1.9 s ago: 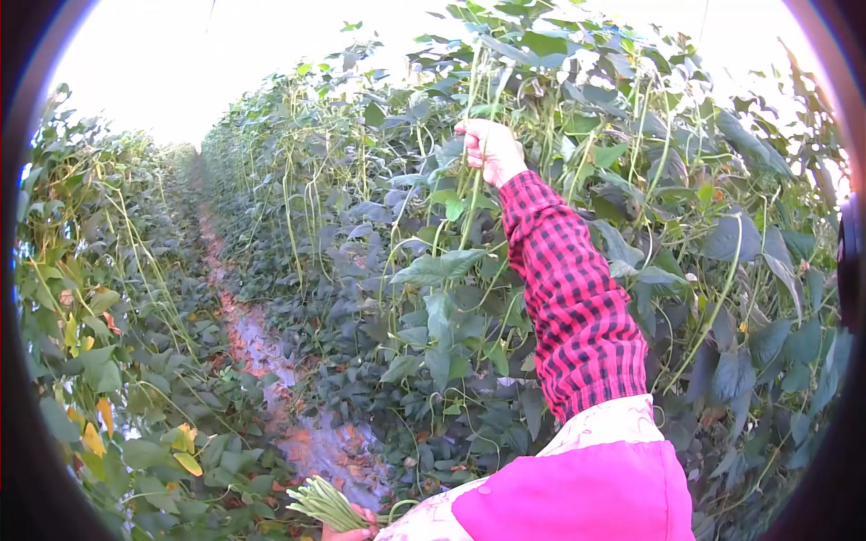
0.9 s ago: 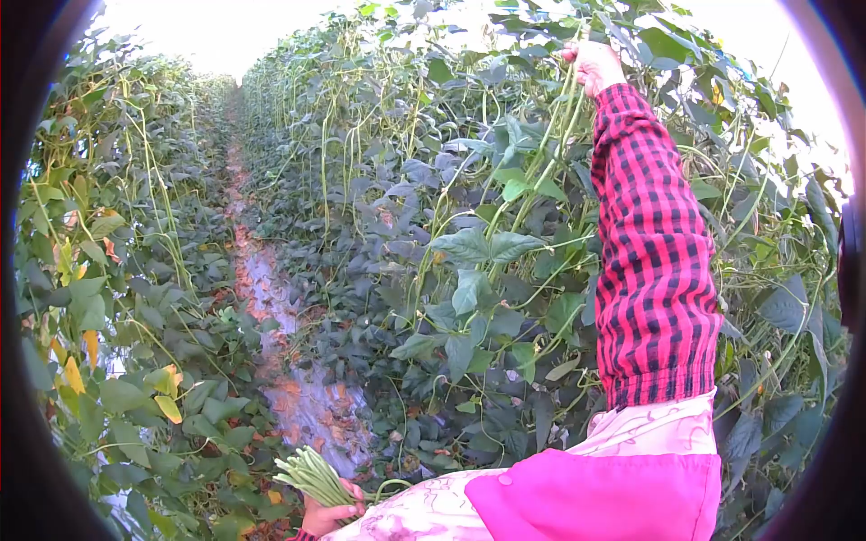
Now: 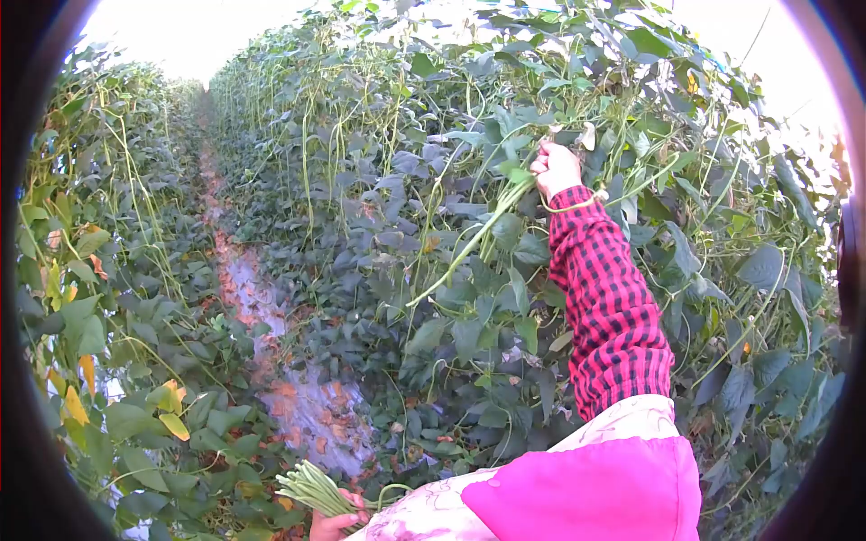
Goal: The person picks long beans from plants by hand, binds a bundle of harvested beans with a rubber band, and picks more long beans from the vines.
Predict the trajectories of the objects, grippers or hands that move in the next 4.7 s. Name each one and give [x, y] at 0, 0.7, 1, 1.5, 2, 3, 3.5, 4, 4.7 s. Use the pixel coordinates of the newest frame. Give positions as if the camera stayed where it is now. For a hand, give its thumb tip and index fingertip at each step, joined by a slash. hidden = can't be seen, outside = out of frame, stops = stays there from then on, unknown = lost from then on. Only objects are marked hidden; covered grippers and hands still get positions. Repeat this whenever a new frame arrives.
bundle of long green beans: [318, 491] [325, 491] [331, 485] [327, 493] [287, 489] [363, 499] [338, 510] [340, 498] [335, 502]
a few long green bean pods: [487, 227] [492, 229] [482, 228] [488, 249] [409, 371] hidden hidden hidden hidden
left hand: [356, 519]/[350, 498] [366, 516]/[358, 496] [370, 514]/[361, 492] [367, 520]/[360, 500] [330, 515]/[319, 491] [392, 540]/[397, 511] outside/[374, 516] [379, 533]/[371, 506] [371, 538]/[366, 510]
right hand: [544, 138]/[545, 141] [523, 125]/[525, 125] [526, 108]/[521, 109] [522, 137]/[515, 136] [363, 490]/[343, 491] [381, 440]/[377, 429] [573, 171]/[575, 168] [584, 157]/[574, 160] [591, 257]/[584, 238]

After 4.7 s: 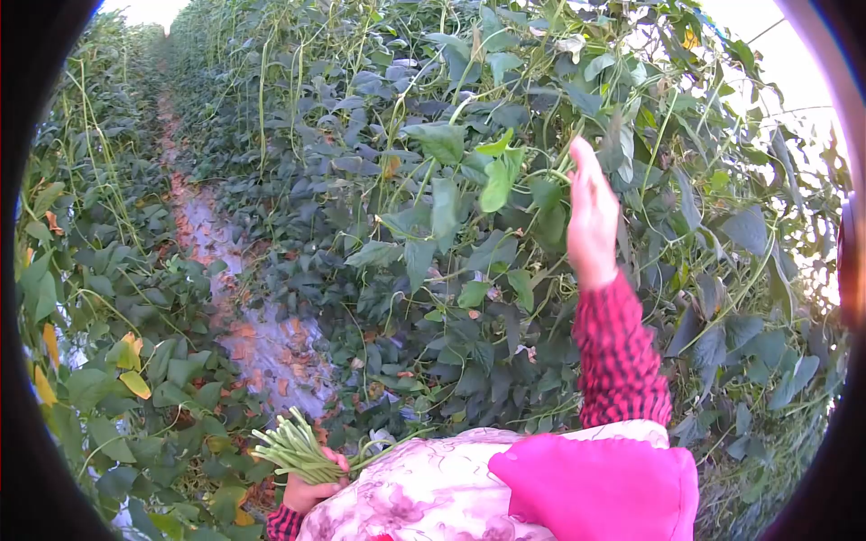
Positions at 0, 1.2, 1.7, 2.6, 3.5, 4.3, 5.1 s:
bundle of long green beans: [299, 450] [295, 446] [299, 430] [305, 434] [305, 439] [313, 431] [308, 439]
left hand: [340, 489]/[332, 457] [335, 483]/[326, 450] [337, 468]/[327, 435] [343, 473]/[334, 443] [340, 474]/[333, 444] [350, 472]/[343, 441] [345, 478]/[340, 447]
right hand: [577, 173]/[568, 155] [533, 206]/[536, 200] [554, 189]/[554, 183] [608, 96]/[608, 88] [618, 75]/[616, 74] [635, 92]/[629, 85] [650, 74]/[640, 73]

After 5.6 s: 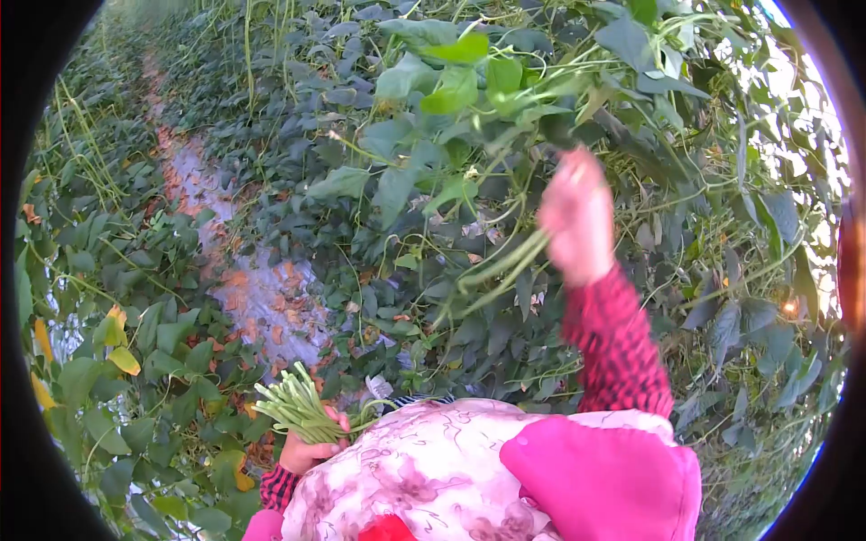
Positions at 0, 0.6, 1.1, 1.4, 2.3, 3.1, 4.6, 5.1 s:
bundle of long green beans: [299, 408] [298, 414] [293, 422] [295, 424] [294, 421] [294, 409] [282, 397] [273, 408]
a few long green bean pods: [511, 264] [503, 291] [511, 330] [489, 325] [517, 215] [517, 131] [452, 226] hidden
left hand: [338, 451]/[334, 415] [333, 457]/[330, 422] [331, 464]/[326, 429] [334, 466]/[328, 430] [334, 459]/[325, 427] [329, 446]/[323, 412] [320, 433]/[312, 402] [314, 448]/[311, 410]
right hand: [565, 171]/[557, 155] [562, 231]/[564, 232] [577, 257]/[578, 245] [516, 280]/[510, 268] [540, 79]/[543, 80] [613, 50]/[606, 45] [384, 308]/[365, 310] [289, 383]/[281, 377]

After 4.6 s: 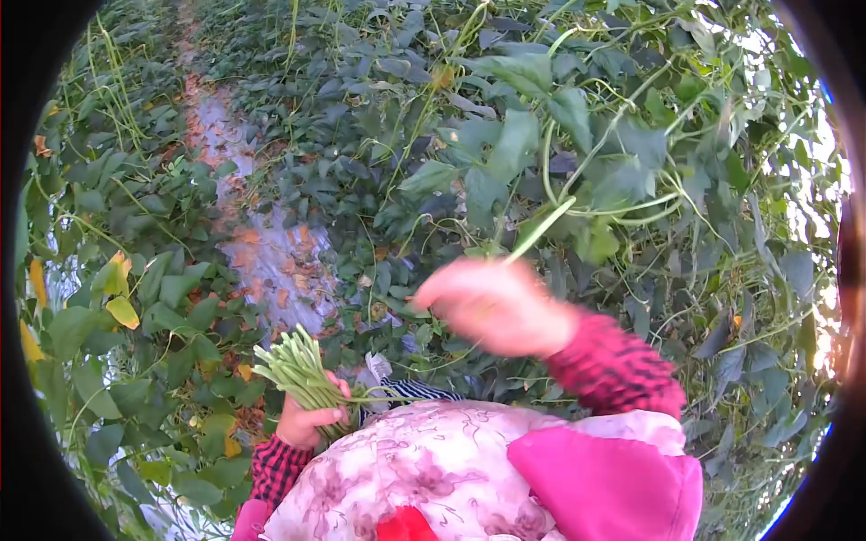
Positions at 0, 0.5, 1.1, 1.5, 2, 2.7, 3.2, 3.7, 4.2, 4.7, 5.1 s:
bundle of long green beans: [302, 375] [295, 387] [308, 395] [317, 390] [309, 379] [299, 419] [271, 448] [271, 459] [270, 460] [269, 461] [282, 451]
thin rubber band: hidden hidden hidden hidden hidden hidden hidden hidden hidden [315, 406] [342, 422]
left hand: [340, 418]/[334, 382] [333, 433]/[332, 391] [352, 433]/[346, 403] [359, 428]/[344, 391] [340, 419]/[357, 389] [350, 462]/[353, 421] [329, 489]/[324, 453] [337, 494]/[326, 458] unknown
right hand: [458, 299]/[436, 298] [320, 363]/[310, 356] [311, 414]/[308, 354] [341, 433]/[336, 373] [338, 420]/[336, 371] [328, 375]/[302, 343] [340, 413]/[324, 410] [334, 417]/[322, 415] [323, 407]/[319, 411] [330, 383]/[345, 400] [356, 406]/[309, 401]

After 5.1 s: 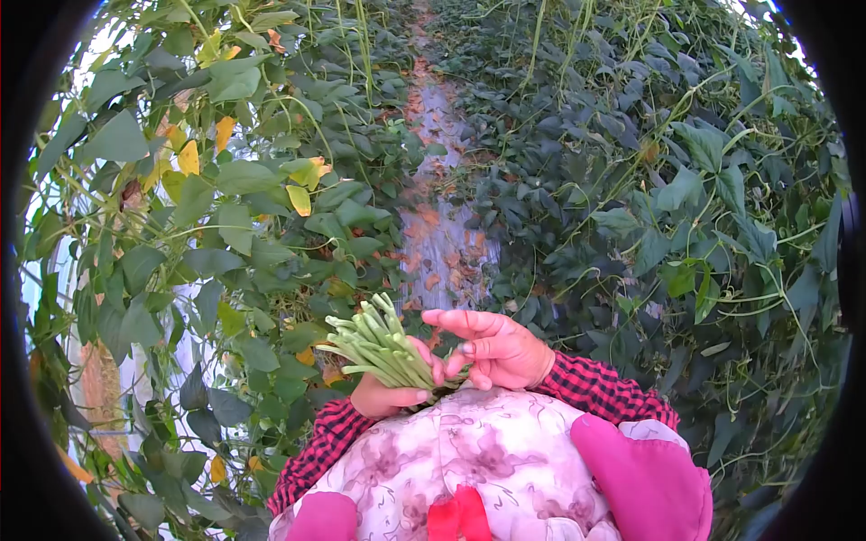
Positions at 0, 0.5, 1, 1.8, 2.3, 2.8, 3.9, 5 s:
bundle of long green beans: [383, 350] [405, 361] [398, 348] [414, 349] [420, 352] hidden [408, 355] [415, 341]
thin rubber band: [453, 354] [444, 352] [433, 349] [452, 347] [451, 352] hidden [386, 388] [393, 341]
left hand: [426, 397]/[428, 361] [445, 408]/[446, 358] [431, 409]/[443, 353] [351, 340]/[357, 329] [392, 372]/[386, 364] [418, 385]/[415, 378] [364, 407]/[349, 405] [303, 371]/[364, 331]
right hand: [475, 347]/[440, 323] [442, 428]/[385, 322] [400, 399]/[368, 290] [417, 388]/[385, 307] [415, 394]/[381, 315] [403, 404]/[364, 342] [416, 379]/[389, 325] [414, 359]/[403, 308]

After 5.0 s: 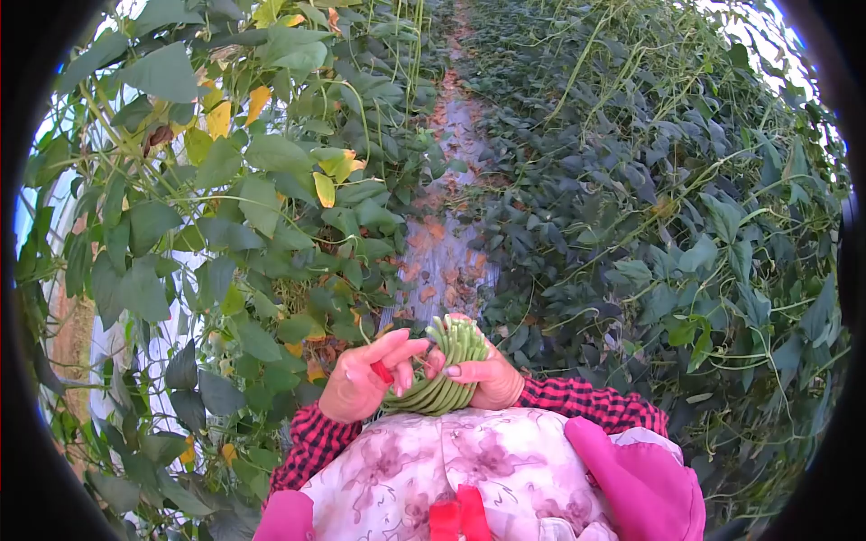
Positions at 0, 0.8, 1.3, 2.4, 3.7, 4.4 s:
bundle of long green beans: [453, 358] [448, 364] [450, 378] [430, 368] [365, 342] [368, 344]
thin rubber band: [436, 357] hidden hidden [461, 371] [395, 370] [395, 338]
left hand: [342, 377]/[407, 343] [433, 409]/[463, 360] [459, 420]/[479, 373] [443, 403]/[448, 370] [386, 345]/[378, 318] [379, 348]/[375, 319]
right hand: [453, 376]/[443, 324] [449, 372]/[443, 315] [467, 407]/[473, 381] [474, 392]/[494, 365] [437, 387]/[462, 389] [468, 334]/[409, 312]

